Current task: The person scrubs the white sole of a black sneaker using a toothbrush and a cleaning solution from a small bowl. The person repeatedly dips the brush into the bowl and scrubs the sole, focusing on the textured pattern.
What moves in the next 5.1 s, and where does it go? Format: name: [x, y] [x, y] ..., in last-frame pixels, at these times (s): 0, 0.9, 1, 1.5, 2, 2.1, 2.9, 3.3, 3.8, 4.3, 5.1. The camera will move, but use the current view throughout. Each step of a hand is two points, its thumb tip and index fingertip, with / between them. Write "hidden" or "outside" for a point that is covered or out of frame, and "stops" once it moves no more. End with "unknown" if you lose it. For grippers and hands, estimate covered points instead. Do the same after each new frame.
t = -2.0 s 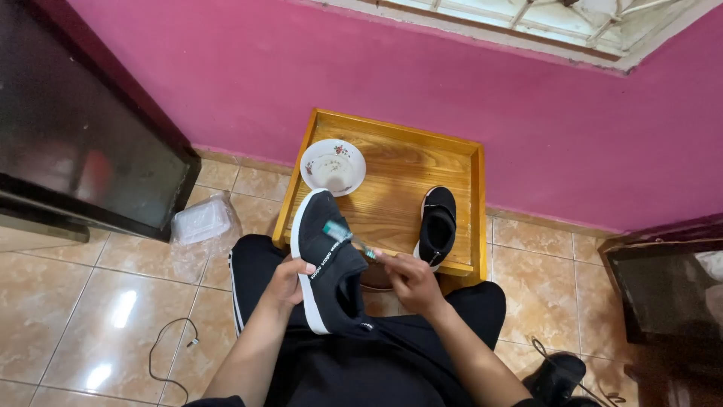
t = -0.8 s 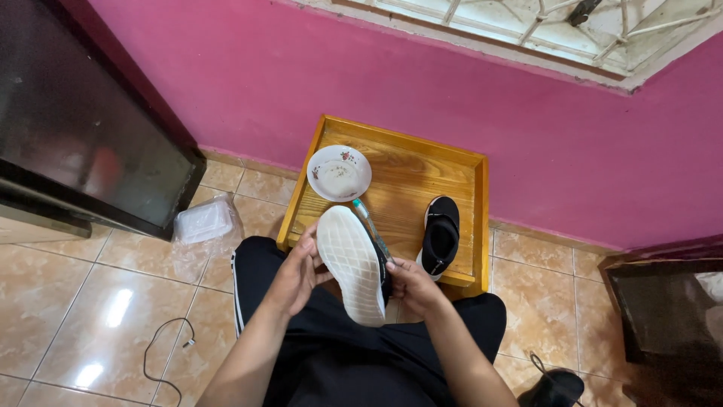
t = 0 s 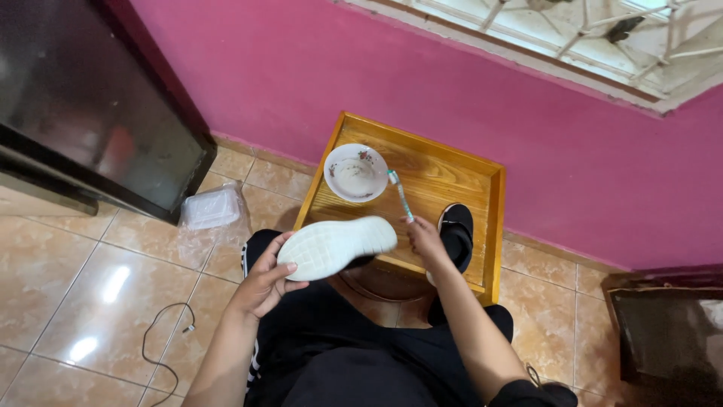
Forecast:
black sneaker with white sole: [337, 248] [300, 240] [303, 242] [319, 237] [326, 228] [328, 229] [313, 235] [314, 256] [343, 298] [323, 360] [321, 397]
teal toothbrush: [402, 198] [377, 188] [376, 188] [372, 178] [376, 184] [387, 179] [385, 184] [406, 195] [374, 272] [377, 299] [364, 367]
left hand: [294, 267]/[294, 234] [271, 266]/[267, 227] [277, 266]/[274, 229] [311, 256]/[302, 219] [329, 257]/[304, 213] [338, 252]/[312, 210] [312, 230]/[284, 197] [259, 220]/[287, 201] [308, 260]/[364, 231] [327, 273]/[370, 271] [345, 311]/[377, 319]
right hand: [407, 218]/[400, 219] [381, 209]/[380, 192] [380, 208]/[379, 192] [386, 206]/[380, 183] [390, 213]/[381, 190] [394, 215]/[388, 191] [396, 219]/[391, 196] [411, 227]/[412, 202] [399, 317]/[399, 296] [419, 331]/[400, 318] [420, 396]/[393, 390]

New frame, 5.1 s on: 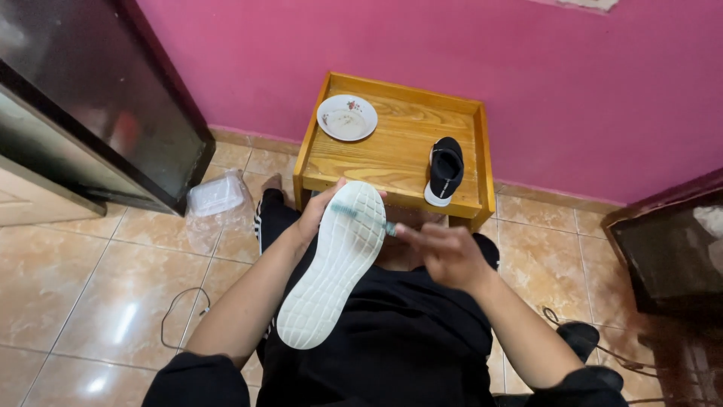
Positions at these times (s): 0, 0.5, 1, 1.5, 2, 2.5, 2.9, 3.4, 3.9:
black sneaker with white sole: [336, 263] [341, 276] [331, 291] [336, 286] [333, 282] [336, 289] [330, 269] stops
teal toothbrush: [371, 222] [408, 218] [412, 223] [406, 238] [408, 237] [408, 217] [410, 215] [405, 223] [408, 222]
left hand: [346, 177]/[377, 190] [363, 182]/[390, 196] [355, 194]/[396, 201] [359, 198]/[394, 203] [355, 195]/[390, 199] [358, 197]/[390, 202] [345, 188]/[377, 190] [343, 184]/[373, 186] [344, 186]/[372, 187]
right hand: [424, 241]/[399, 233] [463, 253]/[436, 239] [457, 256]/[437, 242] [449, 265]/[431, 254] [453, 262]/[433, 246] [446, 244]/[428, 228] [440, 246]/[431, 226] [439, 252]/[426, 235] [439, 253]/[427, 237]

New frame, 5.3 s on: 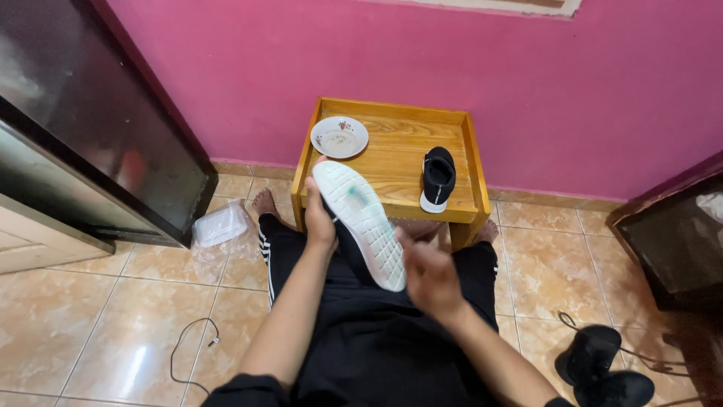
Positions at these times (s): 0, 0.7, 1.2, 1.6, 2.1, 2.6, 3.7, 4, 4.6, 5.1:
black sneaker with white sole: [357, 227] [340, 230] [340, 233] [340, 234] [343, 236] [345, 240] [348, 242] stops
teal toothbrush: [377, 217] [373, 211] [369, 212] [367, 215] [381, 203] [379, 201] [357, 217] [374, 202] [372, 204] [354, 208]
left hand: [307, 170]/[324, 157] [271, 194]/[290, 174] [268, 189]/[299, 179] [272, 191]/[294, 171] [282, 199]/[297, 168] [287, 204]/[306, 172] [299, 203]/[316, 171] [300, 203]/[318, 172] [311, 201]/[328, 171] [312, 202]/[324, 172]
right hand: [405, 252]/[396, 228] [402, 249]/[390, 229] [402, 250]/[387, 228] [399, 251]/[388, 225] [406, 245]/[395, 222] [405, 244]/[395, 221] [391, 251]/[377, 231] [400, 241]/[391, 222] [402, 244]/[391, 222] [386, 249]/[374, 227]

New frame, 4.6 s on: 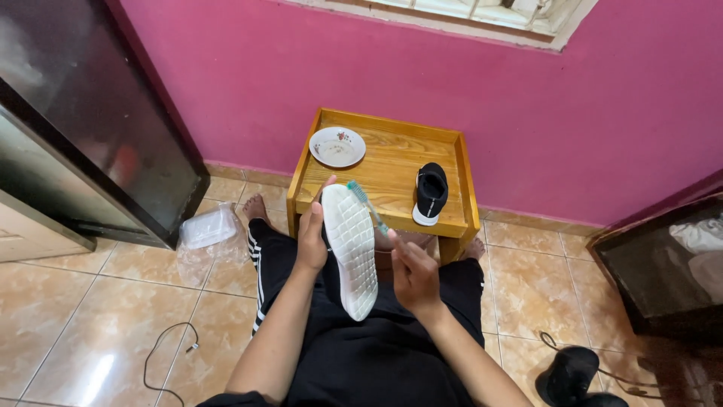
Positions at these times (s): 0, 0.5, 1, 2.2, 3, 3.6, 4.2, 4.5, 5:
black sneaker with white sole: [349, 250] [350, 247] [338, 242] [334, 249] [329, 239] [336, 235] [309, 225] [322, 236] [313, 244]
teal toothbrush: [372, 210] [355, 213] [352, 226] [353, 220] [332, 238] [334, 218] [329, 239] [336, 221] [334, 244]
left hand: [314, 203]/[332, 176] [315, 204]/[327, 176] [299, 208]/[312, 176] [289, 204]/[309, 174] [281, 188]/[312, 189] [303, 210]/[304, 176] [252, 203]/[257, 171] [274, 205]/[289, 170] [254, 204]/[276, 172]
right hand: [399, 251]/[389, 229] [383, 255]/[374, 233] [379, 267]/[371, 242] [384, 262]/[373, 239] [367, 275]/[351, 254] [372, 257]/[353, 235] [365, 278]/[350, 257] [365, 265]/[352, 242] [371, 283]/[357, 262]

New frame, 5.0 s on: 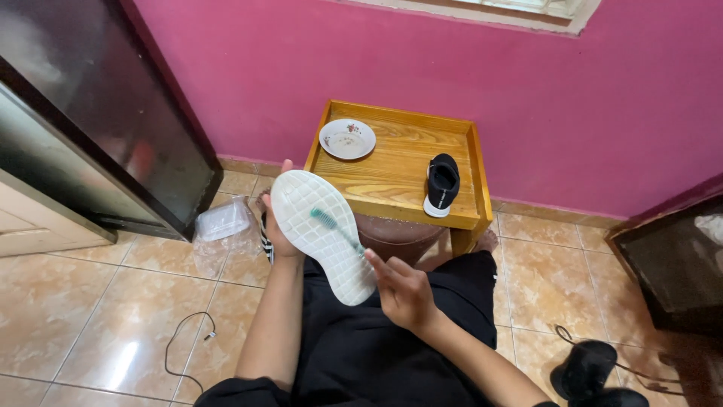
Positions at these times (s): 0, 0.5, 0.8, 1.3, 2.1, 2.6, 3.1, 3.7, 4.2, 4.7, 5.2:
teal toothbrush: [343, 234] [352, 229] [364, 224] [349, 230] [367, 214] [335, 243] [337, 246] [345, 239] [372, 206] [373, 204] [349, 219]
left hand: [265, 194]/[286, 163] [268, 198]/[291, 169] [266, 200]/[290, 171] [268, 194]/[293, 163] [264, 195]/[284, 165] [272, 194]/[288, 162] [268, 195]/[275, 166] [257, 199]/[274, 166] [267, 198]/[290, 169] [275, 202]/[305, 171] [290, 202]/[314, 177]
right hand: [381, 272]/[366, 252] [388, 264]/[374, 244] [398, 265]/[385, 242] [388, 263]/[372, 245] [399, 257]/[384, 234] [380, 273]/[360, 258] [380, 278]/[360, 263] [384, 273]/[368, 255] [404, 250]/[391, 226] [402, 247]/[390, 222] [383, 261]/[369, 239]

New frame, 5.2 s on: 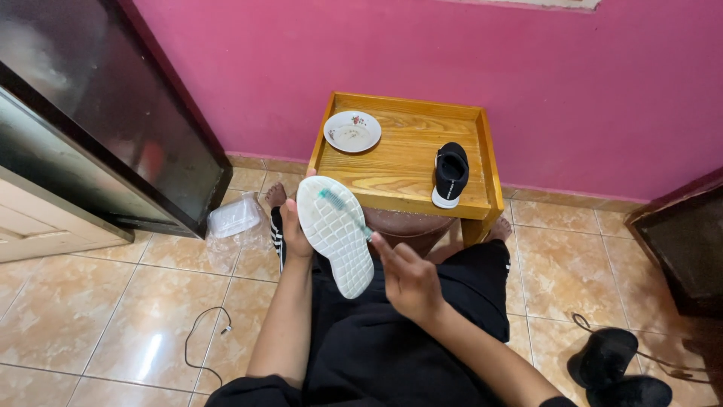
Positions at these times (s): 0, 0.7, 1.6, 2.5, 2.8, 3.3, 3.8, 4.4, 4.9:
black sneaker with white sole: [336, 235] [332, 231] [330, 224] [328, 224] [322, 222] [316, 219] stops
teal toothbrush: [351, 217] [369, 211] [347, 235] [349, 225] [343, 236] [368, 207] [340, 240] [369, 206] [353, 225]
left hand: [291, 202]/[315, 175] [280, 196]/[315, 181] [280, 198]/[297, 167] [273, 195]/[285, 155] [268, 197]/[281, 163] [252, 199]/[266, 167] [250, 199]/[262, 166] [253, 201]/[261, 167] [243, 199]/[256, 170]
right hand: [387, 258]/[372, 237] [398, 251]/[386, 228] [388, 260]/[374, 240] [384, 260]/[370, 242] [379, 266]/[366, 252] [396, 247]/[383, 224] [379, 270]/[365, 254] [399, 247]/[385, 224] [387, 258]/[373, 241]

